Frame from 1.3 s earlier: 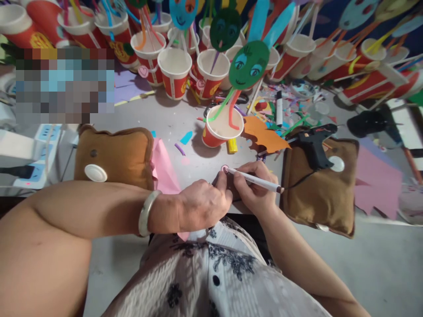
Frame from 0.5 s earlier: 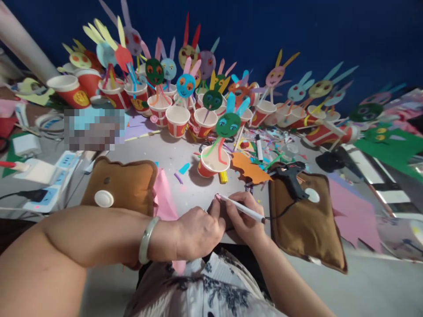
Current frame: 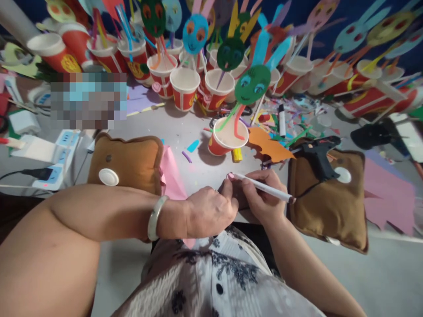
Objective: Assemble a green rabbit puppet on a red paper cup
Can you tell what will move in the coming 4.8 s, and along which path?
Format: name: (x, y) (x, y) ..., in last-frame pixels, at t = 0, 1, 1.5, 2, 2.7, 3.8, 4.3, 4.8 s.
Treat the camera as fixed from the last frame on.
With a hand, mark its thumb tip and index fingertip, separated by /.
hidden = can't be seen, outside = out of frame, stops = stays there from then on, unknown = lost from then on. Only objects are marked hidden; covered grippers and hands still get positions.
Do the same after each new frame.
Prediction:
left hand: (227, 209)/(230, 196) (224, 209)/(228, 196) (224, 210)/(226, 197) (225, 210)/(230, 195) (226, 210)/(230, 196) (219, 221)/(226, 202) (226, 213)/(225, 199) (223, 217)/(226, 200)

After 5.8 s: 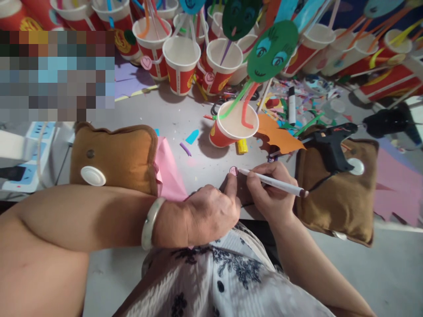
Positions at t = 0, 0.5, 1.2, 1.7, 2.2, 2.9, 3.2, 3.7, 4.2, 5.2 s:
white marker with brown cap: (273, 182) (284, 184) (273, 182) (272, 181) (271, 180) (273, 181) (290, 185) (336, 196) (313, 181) (297, 185)
left hand: (228, 208)/(227, 192) (227, 205)/(227, 193) (227, 205)/(229, 190) (229, 206)/(230, 190) (229, 206)/(231, 189) (229, 206)/(232, 190) (227, 202)/(231, 190) (267, 205)/(247, 205) (267, 212)/(256, 211) (262, 206)/(254, 204)
right hand: (249, 171)/(254, 176) (258, 172)/(263, 174) (250, 172)/(254, 177) stops

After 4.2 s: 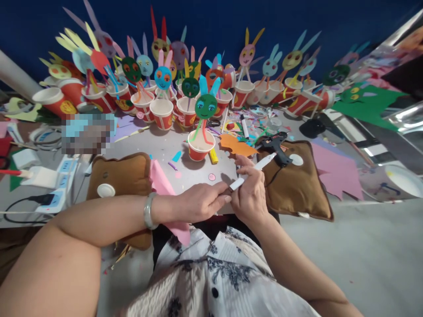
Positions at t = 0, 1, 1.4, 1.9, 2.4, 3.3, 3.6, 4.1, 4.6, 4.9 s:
white marker with brown cap: (252, 171) (246, 176) (248, 182) (244, 169) (174, 166) (243, 176) (245, 177) (238, 176) (251, 168) (249, 173)
small pink paper circle: (178, 175) (178, 175) (178, 175) (178, 175) hidden hidden (221, 177) (219, 178) (226, 175) (225, 178)
left hand: (230, 197)/(226, 200) (227, 194)/(226, 196) (232, 202)/(227, 198) (236, 249)/(215, 231) (227, 267)/(210, 248) (218, 202)/(217, 191) (219, 207)/(218, 188) (218, 212)/(218, 184) (224, 199)/(217, 184) (226, 178)/(219, 181)
right hand: (236, 186)/(236, 172) (228, 188)/(227, 176) (227, 197)/(225, 186) (216, 180)/(224, 179) (176, 182)/(176, 182) (229, 183)/(227, 179) (232, 184)/(228, 182) (224, 182)/(224, 179) (225, 173)/(245, 173) (226, 178)/(244, 175)

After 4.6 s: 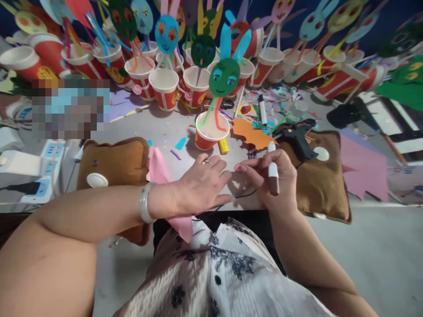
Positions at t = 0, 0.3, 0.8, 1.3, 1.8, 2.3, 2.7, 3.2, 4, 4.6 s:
white marker with brown cap: (272, 163) (270, 169) (269, 168) (251, 161) (252, 162) (250, 175) (249, 177) (275, 177) (266, 178) (280, 170)
small pink paper circle: (238, 168) (238, 172) (232, 173) (227, 170) stops
left hand: (235, 196)/(227, 177) (240, 173)/(231, 176) (236, 172)/(227, 176) (224, 189)/(221, 185) (225, 200)/(225, 170) stops
right hand: (239, 167)/(264, 167) (240, 174)/(262, 170) (233, 174)/(260, 170) (229, 168)/(244, 164) (229, 169)/(242, 166) (235, 182)/(227, 171) (232, 184)/(227, 170) (265, 178)/(257, 160) (239, 174)/(243, 170) (256, 164)/(257, 161)

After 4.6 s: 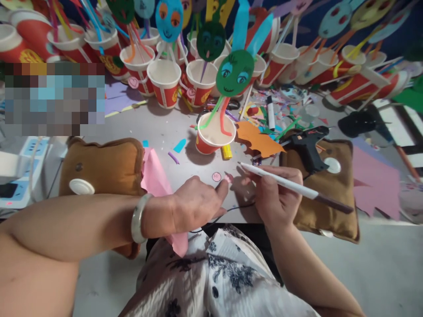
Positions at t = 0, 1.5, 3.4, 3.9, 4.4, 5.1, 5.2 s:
white marker with brown cap: (291, 186) (249, 99) (287, 201) (275, 192) stops
right hand: (263, 176)/(263, 172) (240, 110)/(246, 94) (257, 183)/(260, 175) (242, 182)/(245, 177) (239, 181)/(241, 181) stops

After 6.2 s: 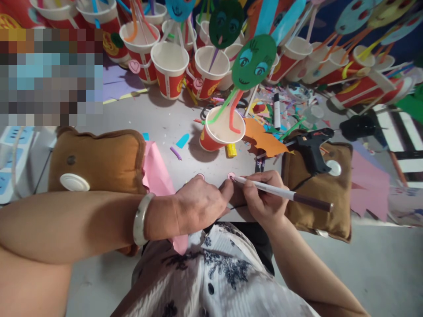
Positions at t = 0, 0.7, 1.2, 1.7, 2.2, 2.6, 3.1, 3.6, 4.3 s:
right hand: (244, 180)/(246, 180) (248, 180)/(251, 182) stops

